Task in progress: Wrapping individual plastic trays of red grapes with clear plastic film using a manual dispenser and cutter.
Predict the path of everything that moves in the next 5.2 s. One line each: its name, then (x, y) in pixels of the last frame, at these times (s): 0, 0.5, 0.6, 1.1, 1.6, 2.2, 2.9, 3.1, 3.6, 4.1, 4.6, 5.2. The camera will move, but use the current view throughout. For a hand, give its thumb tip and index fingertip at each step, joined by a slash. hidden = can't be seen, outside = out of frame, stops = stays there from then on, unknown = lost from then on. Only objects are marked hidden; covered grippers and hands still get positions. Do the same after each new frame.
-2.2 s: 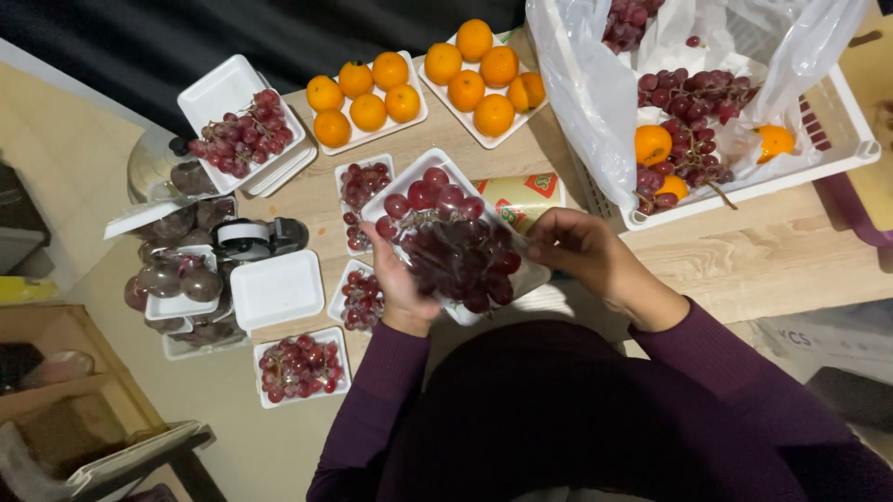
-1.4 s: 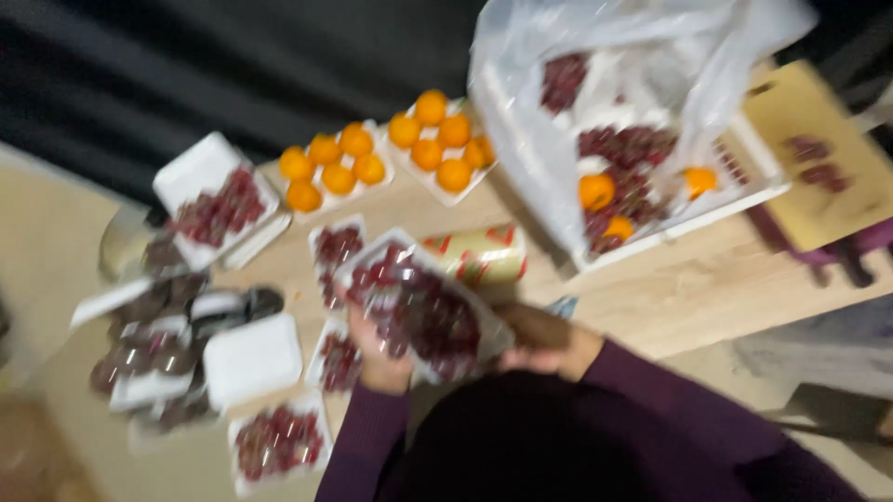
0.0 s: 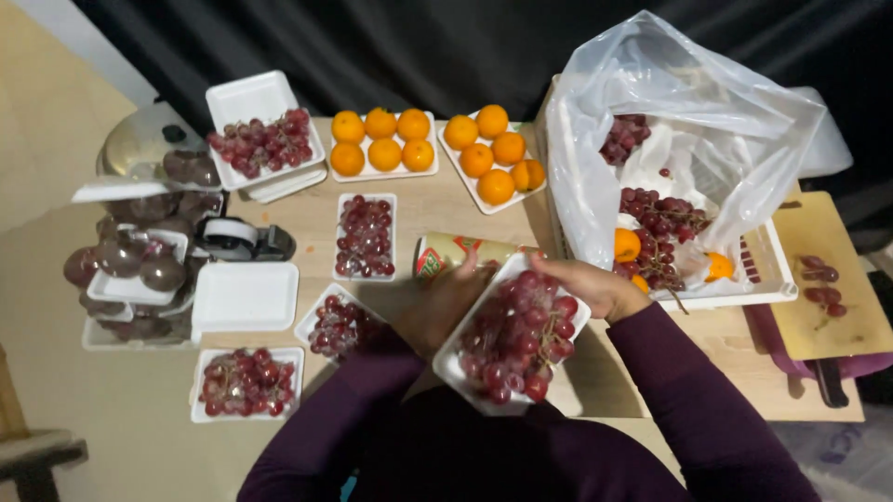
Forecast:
white foam tray of red grapes: (512, 335) (478, 225) (470, 237) (453, 269) (487, 299) (492, 306) (505, 333) (528, 348) (492, 312) (464, 277) (463, 257) (462, 260)
left hand: (474, 247)/(506, 261) (381, 216)/(463, 202) (373, 221)/(444, 202) (370, 232)/(443, 221) (407, 239)/(477, 243) (432, 250)/(486, 269) (435, 261)/(509, 283) (464, 272)/(521, 301) (429, 231)/(507, 249) (390, 225)/(467, 230) (372, 223)/(454, 217) (367, 216)/(449, 217)
right hand: (536, 249)/(512, 275) (564, 244)/(523, 228) (551, 267)/(522, 250) (571, 297)/(536, 256) (540, 251)/(531, 254) (562, 241)/(557, 246) (553, 252)/(548, 261) (532, 269)/(528, 280) (532, 270)/(532, 264) (549, 269)/(550, 260) (539, 289)/(543, 288) (559, 269)/(556, 274)

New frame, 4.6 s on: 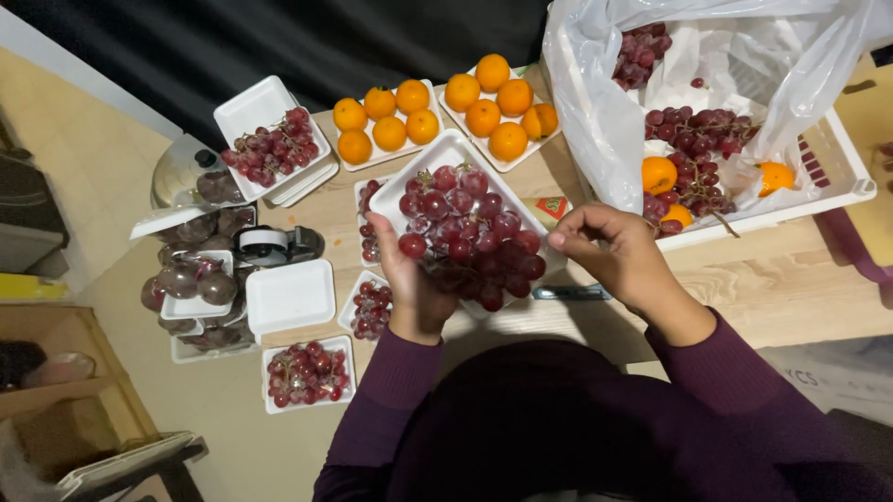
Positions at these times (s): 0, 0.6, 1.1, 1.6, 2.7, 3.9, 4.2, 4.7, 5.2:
white foam tray of red grapes: (465, 223) (464, 226) (477, 238) (486, 243) (508, 260) (537, 332) (536, 335) (532, 335) (541, 341)
left hand: (363, 207)/(449, 184) (355, 201)/(445, 185) (377, 210)/(460, 191) (380, 212)/(465, 189) (403, 232)/(483, 209) (524, 309)/(521, 287) (517, 287)/(516, 283) (506, 279)/(503, 281) (504, 274)/(504, 275)
right hand: (552, 240)/(556, 239) (569, 216)/(566, 222) (562, 210)/(562, 216) (528, 246)/(517, 238) (568, 201)/(563, 214) (528, 271)/(524, 276) (525, 278)/(526, 286) (538, 291)/(549, 291) (549, 263)/(542, 279)

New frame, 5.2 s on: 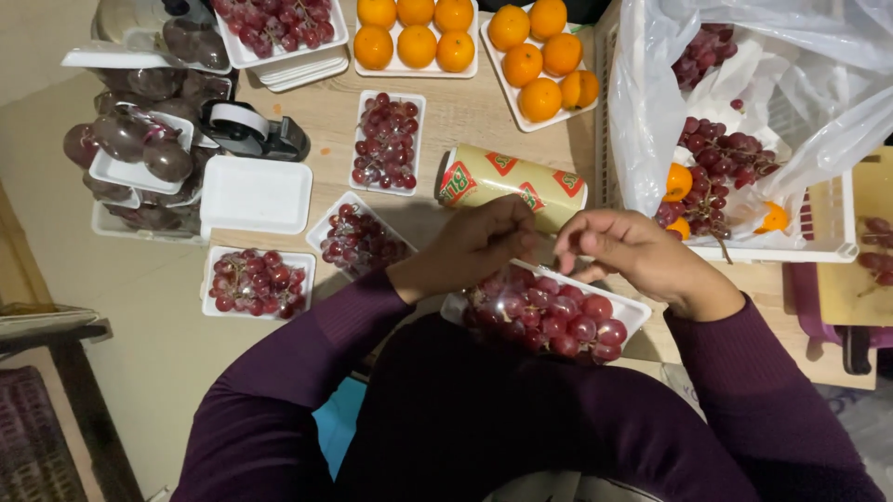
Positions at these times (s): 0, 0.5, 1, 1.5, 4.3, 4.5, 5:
white foam tray of red grapes: (544, 312) (531, 302) (535, 300) (556, 289) hidden hidden (696, 340)
white foam tray of red grapes: (279, 24) (279, 24) (279, 24) (279, 24) (275, 24) (293, 18) (476, 131)
left hand: (530, 235)/(529, 235) (510, 227)/(516, 240) (519, 247)/(511, 245) (503, 197)/(492, 199) (272, 63)/(260, 56) (277, 60)/(274, 48) (442, 134)/(448, 147)
right hand: (577, 236)/(560, 251) (564, 260)/(538, 268) (569, 262)/(550, 256) (615, 267)/(595, 251) (569, 293)/(560, 280) (561, 272)/(557, 258) (583, 115)/(550, 127)

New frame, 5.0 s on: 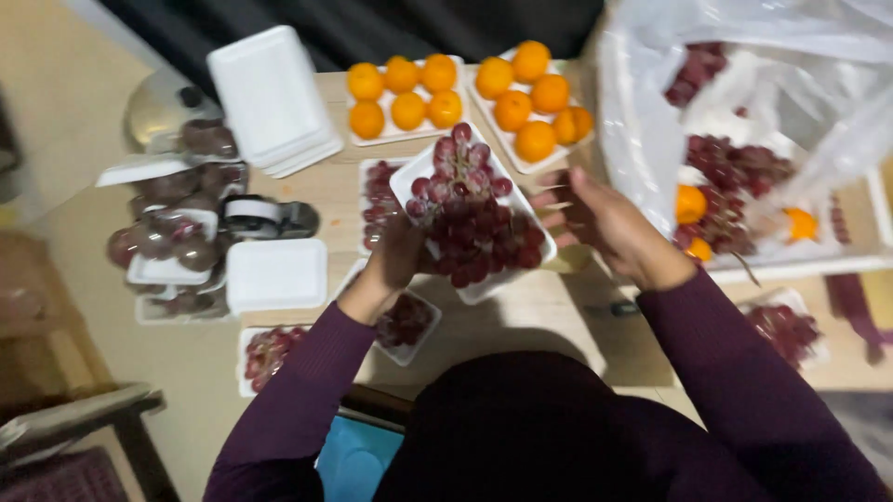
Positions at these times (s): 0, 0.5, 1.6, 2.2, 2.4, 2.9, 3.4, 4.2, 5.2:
white foam tray of red grapes: (472, 216) (580, 252) (742, 267) (738, 271) (740, 272) (752, 275) (745, 277) (695, 263) (547, 236)
yellow roll of cling film with red labels: (517, 236) (517, 236) (534, 295) (532, 286) (533, 287) (528, 292) (523, 301) (517, 317) (536, 325)
left hand: (442, 215)/(450, 221) (540, 245)/(538, 235) (524, 328)/(547, 256) (526, 282)/(534, 268) (543, 272)/(541, 271) (566, 280)/(551, 288) (546, 292)/(553, 288) (520, 309)/(537, 296) (576, 350)/(576, 340)
right hand: (577, 173)/(547, 184) (635, 201)/(602, 215) (824, 248)/(778, 233) (818, 253)/(778, 237) (820, 255)/(776, 238) (833, 265)/(793, 246) (830, 268)/(785, 244) (772, 239)/(728, 225) (600, 201)/(565, 211)

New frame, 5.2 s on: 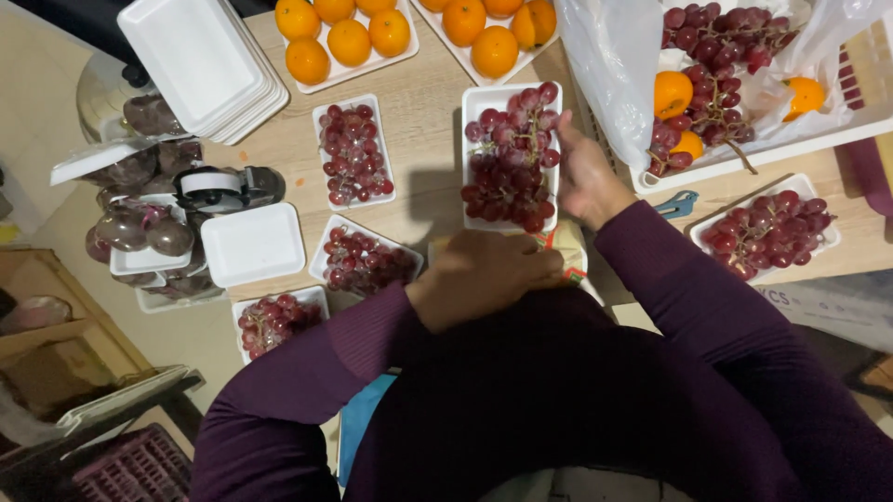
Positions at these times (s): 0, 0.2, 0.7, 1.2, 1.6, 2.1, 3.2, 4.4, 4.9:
white foam tray of red grapes: (511, 158) (504, 161) (496, 154) (495, 212) (487, 206) stops
yellow roll of cling film with red labels: (513, 257) (494, 270) stops
left hand: (551, 276)/(554, 266) (550, 262)/(563, 249) (554, 209)/(559, 214) (582, 142)/(555, 147) (523, 69)/(514, 79) (523, 92)/(516, 116) (525, 90)/(517, 130) (524, 101)/(489, 125) (485, 121)/(482, 101)
right hand: (569, 107)/(534, 126) (556, 116)/(523, 137) (543, 132)/(512, 157) (533, 138)/(514, 151) (542, 147)/(511, 168) (562, 121)/(532, 133) (583, 67)/(582, 72) (526, 110)/(525, 130) (530, 107)/(526, 128)

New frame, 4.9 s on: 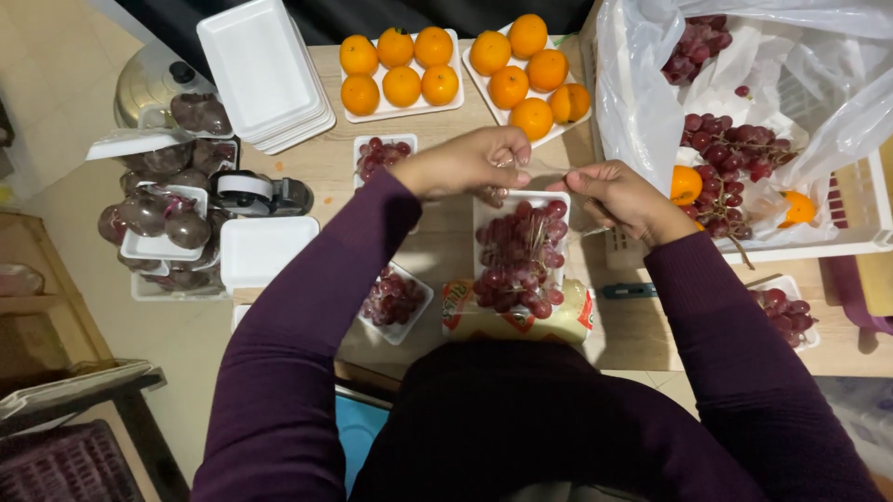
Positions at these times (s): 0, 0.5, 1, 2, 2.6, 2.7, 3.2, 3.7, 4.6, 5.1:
white foam tray of red grapes: (520, 254) (520, 254) (520, 254) (521, 258) (523, 255) (523, 257) (523, 256) (531, 235) (519, 266) (522, 272)
yellow roll of cling film with red labels: (516, 314) (516, 314) (516, 314) (516, 314) (516, 314) (516, 314) (516, 314) (525, 303) (522, 208) (541, 201)
left hand: (529, 181)/(527, 163) (517, 172)/(511, 180) (506, 159)/(502, 170) (484, 226)/(478, 235) (484, 215)/(500, 219) (476, 206)/(499, 210) (486, 190)/(506, 203) (493, 156)/(513, 179) (508, 180)/(531, 207) (502, 195)/(519, 228)
right hand: (568, 176)/(560, 193) (565, 174)/(558, 193) (552, 161)/(553, 183) (538, 214)/(536, 224) (525, 213)/(517, 223) (526, 219)/(518, 227) (572, 265)/(572, 256) (574, 262)/(577, 255) (560, 194)/(571, 187) (570, 192)/(581, 180)

